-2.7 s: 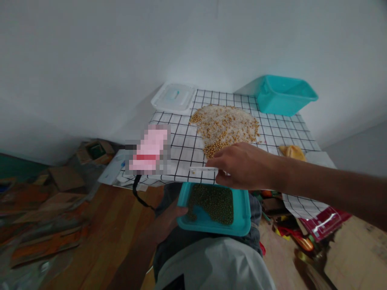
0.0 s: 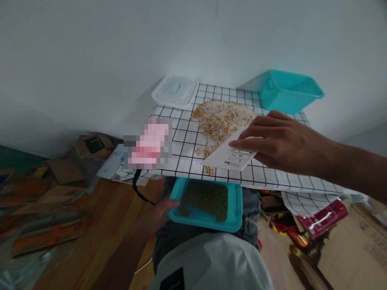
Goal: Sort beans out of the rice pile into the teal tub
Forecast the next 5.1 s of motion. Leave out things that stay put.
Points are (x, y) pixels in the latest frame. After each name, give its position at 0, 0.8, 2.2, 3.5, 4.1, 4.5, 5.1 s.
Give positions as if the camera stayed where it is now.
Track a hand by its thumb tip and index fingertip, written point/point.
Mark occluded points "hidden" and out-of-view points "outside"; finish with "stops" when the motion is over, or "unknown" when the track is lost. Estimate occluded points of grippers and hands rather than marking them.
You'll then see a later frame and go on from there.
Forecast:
shallow teal tub with beans: (206, 205) (213, 207) (212, 209) (225, 206) (232, 204) (228, 205) (225, 204)
white slotted plastic scraper: (233, 151) (226, 164) (226, 135) (290, 157) (282, 178) (280, 173) (244, 166)
left hand: (181, 201)/(182, 208) (187, 203)/(197, 197) (184, 203)/(196, 193) (199, 203)/(206, 204) (206, 198)/(215, 193) (203, 199)/(211, 190) (200, 200)/(204, 204)
right hand: (251, 150)/(232, 147) (238, 168)/(229, 167) (227, 128)/(228, 129) (295, 153)/(296, 157) (286, 175)/(289, 179) (285, 172)/(288, 176) (249, 168)/(247, 168)

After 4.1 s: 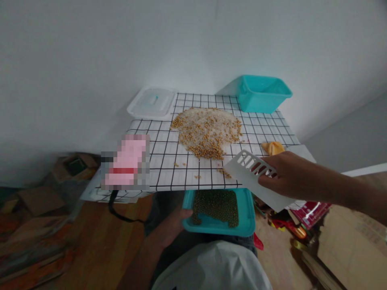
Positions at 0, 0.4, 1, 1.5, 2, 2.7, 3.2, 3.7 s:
shallow teal tub with beans: (219, 211) (216, 213) (210, 214) (201, 213) (189, 213) (198, 213) (195, 219) (207, 219)
white slotted plastic scraper: (260, 179) (257, 174) (223, 173) (210, 167) (180, 172) (221, 166) (215, 140) hidden
left hand: (192, 210)/(202, 203) (189, 211)/(198, 199) (184, 213)/(188, 217) (175, 212)/(183, 205) (163, 214)/(169, 211) (172, 214)/(174, 220) (168, 222)/(178, 216) (179, 220)/(184, 226)
right hand: (263, 175)/(266, 179) (262, 173)/(265, 177) (227, 174)/(227, 174) (212, 166)/(215, 167) (189, 175)/(189, 174) (233, 165)/(230, 168) (217, 136)/(220, 136) unknown

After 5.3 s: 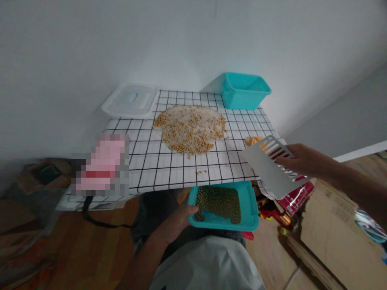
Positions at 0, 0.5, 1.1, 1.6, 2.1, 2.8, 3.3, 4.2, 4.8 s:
shallow teal tub with beans: (223, 206) (220, 207) (206, 210) (199, 210) (196, 212) (193, 210) (186, 213) (191, 212) (196, 211)
white slotted plastic scraper: (274, 165) (242, 166) (207, 175) (197, 124) (171, 123) (191, 147) (200, 148) (191, 169) (195, 160)
left hand: (198, 207)/(205, 191) (194, 207)/(200, 191) (180, 213)/(189, 203) (173, 214)/(179, 210) (169, 217)/(178, 200) (165, 215)/(169, 217) (159, 215)/(158, 221) (164, 216)/(168, 220) (168, 216)/(173, 218)
right hand: (276, 158)/(273, 161) (242, 162)/(247, 164) (212, 177)/(210, 179) (201, 122)/(204, 121) (181, 119)/(177, 123) (202, 145)/(193, 145) (212, 150)/(208, 151) (197, 170)/(201, 172) (200, 158)/(204, 160)

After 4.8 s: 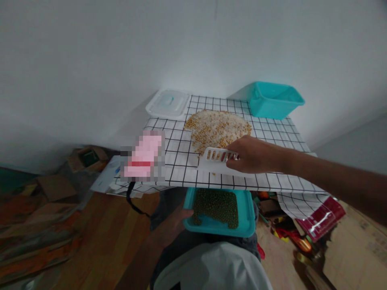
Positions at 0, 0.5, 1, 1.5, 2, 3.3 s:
white slotted plastic scraper: (225, 162) (227, 137) (227, 132) (227, 128) (236, 127) (224, 165)
left hand: (194, 211)/(198, 214) (193, 211)/(202, 209) (192, 209)/(201, 202) (195, 209)/(204, 202) (195, 210)/(200, 213) (195, 213)/(199, 213)
right hand: (231, 161)/(233, 164) (228, 135)/(228, 131) unknown

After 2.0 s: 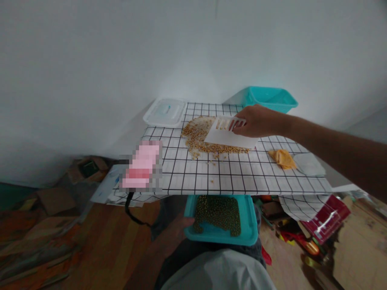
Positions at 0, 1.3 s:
white slotted plastic scraper: (232, 133) (221, 172)
right hand: (236, 130)/(238, 131) (223, 176)/(223, 176)

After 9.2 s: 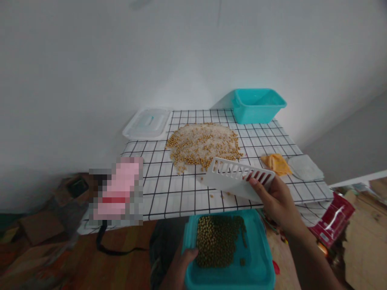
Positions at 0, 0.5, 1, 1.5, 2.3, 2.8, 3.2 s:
shallow teal tub with beans: (227, 251) (220, 250) (220, 250) (219, 250) (231, 247) (225, 248) (221, 248)
white slotted plastic scraper: (238, 179) (235, 200) (245, 149) (235, 157) (263, 181) (243, 193) (252, 203)
left hand: (195, 245)/(196, 239) (186, 244)/(191, 236) unknown
right hand: (253, 182)/(251, 176) (251, 202)/(247, 196) (257, 150)/(255, 145) (249, 157)/(246, 152) (278, 184)/(275, 177) (260, 198)/(255, 190) (266, 210)/(262, 200)

